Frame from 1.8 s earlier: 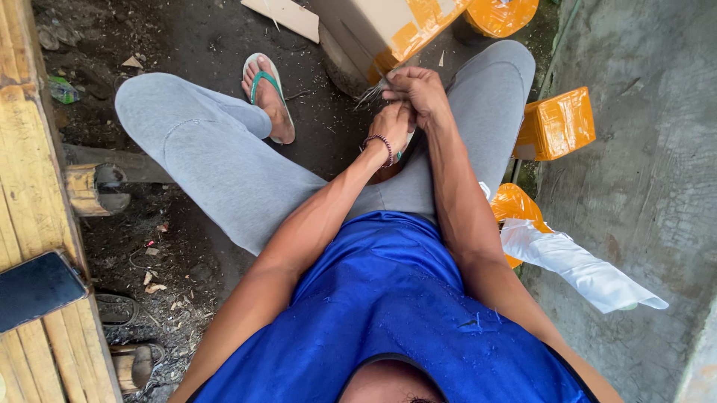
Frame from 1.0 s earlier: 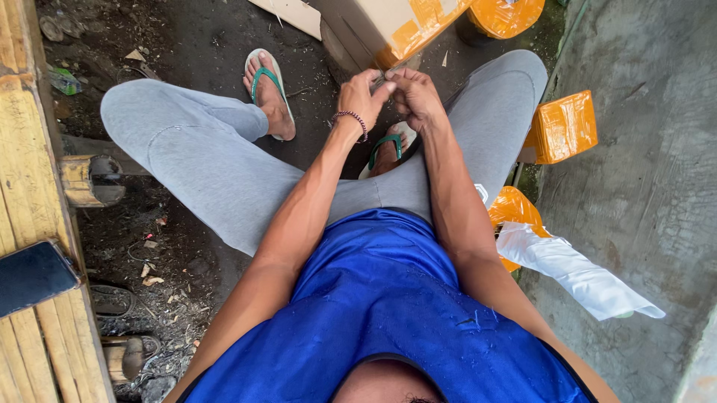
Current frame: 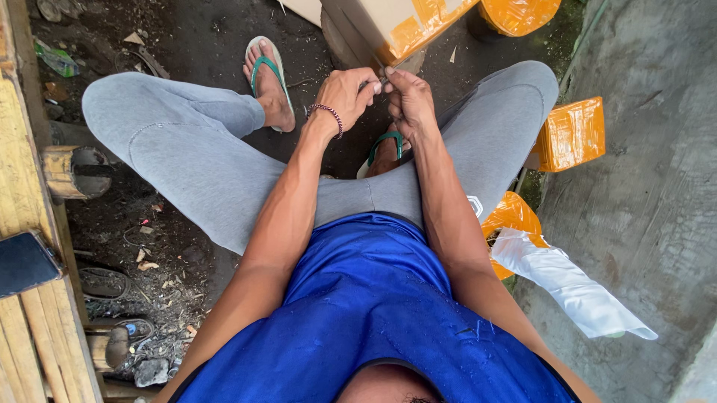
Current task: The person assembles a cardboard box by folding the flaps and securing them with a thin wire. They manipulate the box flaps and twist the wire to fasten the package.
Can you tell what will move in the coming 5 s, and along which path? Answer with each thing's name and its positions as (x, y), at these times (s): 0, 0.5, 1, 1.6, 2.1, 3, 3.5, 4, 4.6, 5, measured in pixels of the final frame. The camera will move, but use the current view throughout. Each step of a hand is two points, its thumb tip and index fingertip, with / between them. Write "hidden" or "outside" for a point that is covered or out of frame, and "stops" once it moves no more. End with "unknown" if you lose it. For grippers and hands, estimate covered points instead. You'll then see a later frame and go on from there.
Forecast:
cardboard box with orange tape: (394, 22) (394, 22) (394, 22) (394, 22) (394, 22) (394, 22) (394, 22) (383, 20) (368, 22) (368, 20)
bundle of thin wires: (379, 78) (379, 70) (377, 75) (378, 75) (379, 76) (393, 74) (390, 69) hidden hidden hidden
left hand: (377, 79)/(376, 84) (379, 54)/(377, 58) (377, 61)/(366, 65) (369, 64)/(364, 66) (367, 72)/(367, 65) (356, 63)/(357, 61) (358, 67)/(366, 69) (395, 79)/(400, 72) (402, 90)/(415, 84) (400, 87)/(412, 83)
right hand: (392, 69)/(391, 78) (388, 71)/(386, 80) (385, 74)/(381, 83) (386, 71)/(381, 79) (389, 70)/(384, 78) (399, 72)/(395, 79) (403, 69)/(399, 66) (432, 52)/(425, 74) (444, 29)/(444, 29) (445, 25)/(446, 27)

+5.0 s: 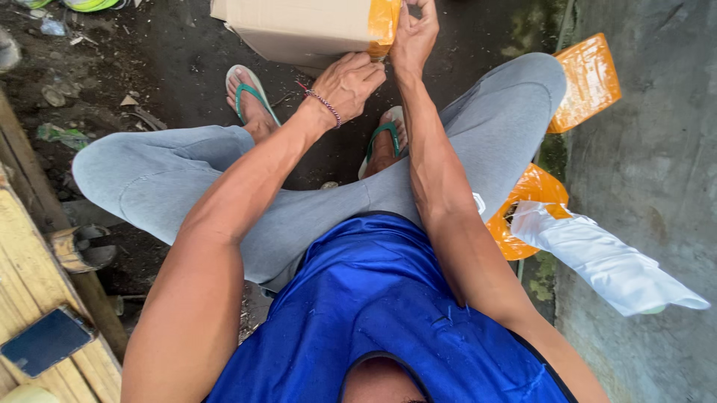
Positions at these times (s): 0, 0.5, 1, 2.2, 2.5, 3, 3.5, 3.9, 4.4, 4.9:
cardboard box with orange tape: (314, 25) (314, 21) (303, 13) outside outside outside outside stops
bundle of thin wires: hidden (402, 52) (402, 47) hidden hidden hidden hidden outside outside outside
left hand: (364, 85)/(375, 78) (372, 89)/(385, 77) (394, 59)/(395, 46) outside outside outside (277, 21)/outside outside outside outside
right hand: (401, 0)/(404, 1) (418, 23)/(405, 18) (416, 27)/(408, 28) outside outside outside outside outside outside outside

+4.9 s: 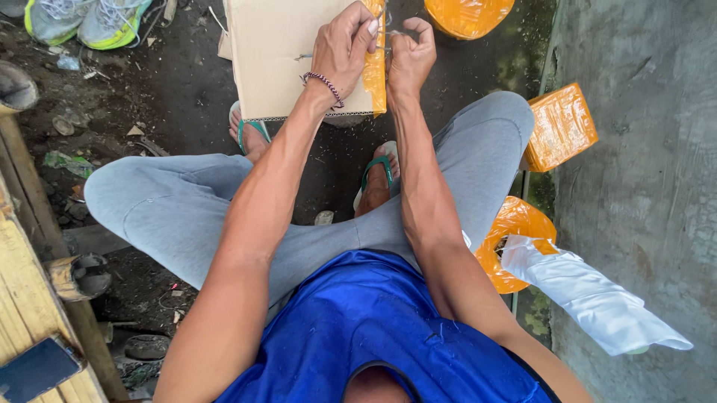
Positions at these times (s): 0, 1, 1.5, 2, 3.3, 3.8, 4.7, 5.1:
bundle of thin wires: (391, 32) (384, 30) (410, 25) (395, 46) (412, 43) (414, 50) (397, 38) (394, 43)
left hand: (373, 18)/(368, 29) (362, 6)/(361, 16) (383, 32)/(381, 18) (386, 47)/(385, 36) (393, 48)/(387, 41) (390, 43)/(391, 43) stops
right hand: (392, 32)/(405, 21) (372, 39)/(385, 24) (400, 23)/(403, 34) (447, 17)/(421, 31) (429, 43)/(448, 16) unknown

